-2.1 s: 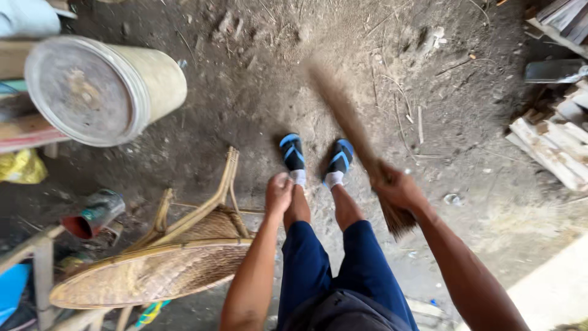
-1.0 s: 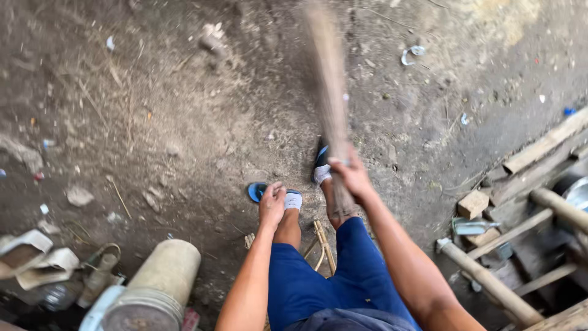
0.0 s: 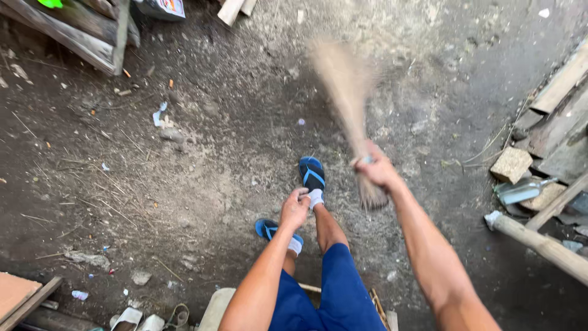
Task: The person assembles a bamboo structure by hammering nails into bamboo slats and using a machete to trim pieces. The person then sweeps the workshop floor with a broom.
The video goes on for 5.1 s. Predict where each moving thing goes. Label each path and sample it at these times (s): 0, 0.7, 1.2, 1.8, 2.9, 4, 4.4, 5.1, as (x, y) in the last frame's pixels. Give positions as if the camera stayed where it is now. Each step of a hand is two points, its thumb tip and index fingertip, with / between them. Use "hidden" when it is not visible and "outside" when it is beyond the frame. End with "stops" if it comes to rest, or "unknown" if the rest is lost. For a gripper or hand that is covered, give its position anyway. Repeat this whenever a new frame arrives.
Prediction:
stick broom: (351, 120) (299, 87) (320, 55) (217, 107) (78, 192) (98, 203) (194, 261) (164, 272)
left hand: (307, 195)/(305, 187) (271, 211)/(270, 206) (297, 158)/(295, 152) (242, 194)/(242, 191) (172, 243)/(176, 239) (207, 255)/(212, 251) (201, 262)/(207, 256) (233, 301)/(236, 296)
right hand: (362, 162)/(367, 146) (325, 139)/(334, 111) (345, 104)/(354, 80) (227, 146)/(240, 124) (80, 197)/(94, 200) (112, 198)/(113, 190) (188, 254)/(191, 241) (160, 268)/(159, 258)

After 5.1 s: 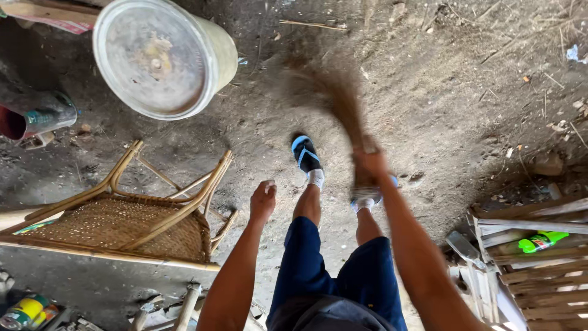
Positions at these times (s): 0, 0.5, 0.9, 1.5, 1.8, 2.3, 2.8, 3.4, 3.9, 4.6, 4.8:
stick broom: (347, 120) (305, 88) (285, 70) outside outside outside outside (558, 29) (555, 121) (532, 119) outside
left hand: (273, 188)/(272, 183) (255, 166)/(255, 161) (270, 155)/(268, 151) (352, 73)/(346, 71) (369, 37)/(364, 35) outside outside outside outside outside outside
right hand: (362, 150)/(367, 141) (318, 123)/(331, 117) (300, 97)/(307, 86) outside outside outside (530, 12)/(530, 27) (564, 56)/(552, 66) (536, 117)/(519, 126) (549, 82)/(519, 99) outside

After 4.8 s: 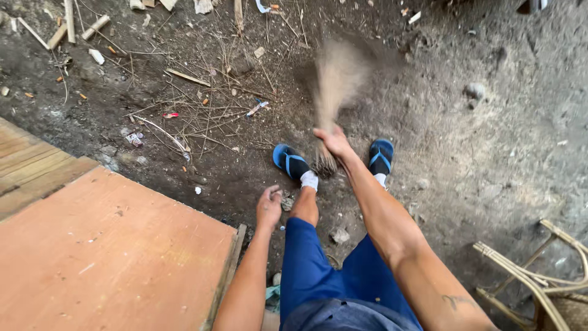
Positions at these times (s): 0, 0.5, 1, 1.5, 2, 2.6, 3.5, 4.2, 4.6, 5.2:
stick broom: (333, 106) (470, 70) outside outside outside outside outside outside stops
thin tan bamboo slat: (239, 16) (239, 16) (239, 16) (239, 16) (239, 16) (239, 16) hidden hidden outside outside
left hand: (280, 193)/(279, 188) (284, 150)/(282, 146) (348, 94)/(346, 89) (336, 105)/(333, 102) (301, 81)/(300, 78) (224, 56)/(226, 55) outside outside outside outside
right hand: (322, 131)/(326, 126) (417, 100)/(426, 100) (462, 51)/(485, 38) (396, 47)/(405, 46) outside outside/(246, 7) outside outside outside outside

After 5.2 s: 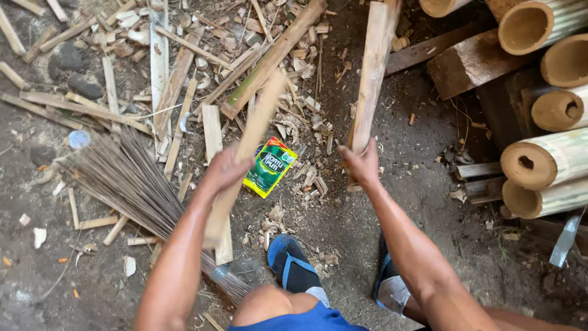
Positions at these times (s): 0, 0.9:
pale white bamboo slat: (370, 78) outside
orange-brown split bamboo piece: (377, 92) outside
thin tan bamboo slat: (244, 156) (578, 111)
green-tinged split bamboo piece: (274, 57) (294, 38)
left hand: (253, 160)/(246, 147) (263, 104)/(243, 76)
right hand: (341, 151)/(358, 140) outside/(580, 92)

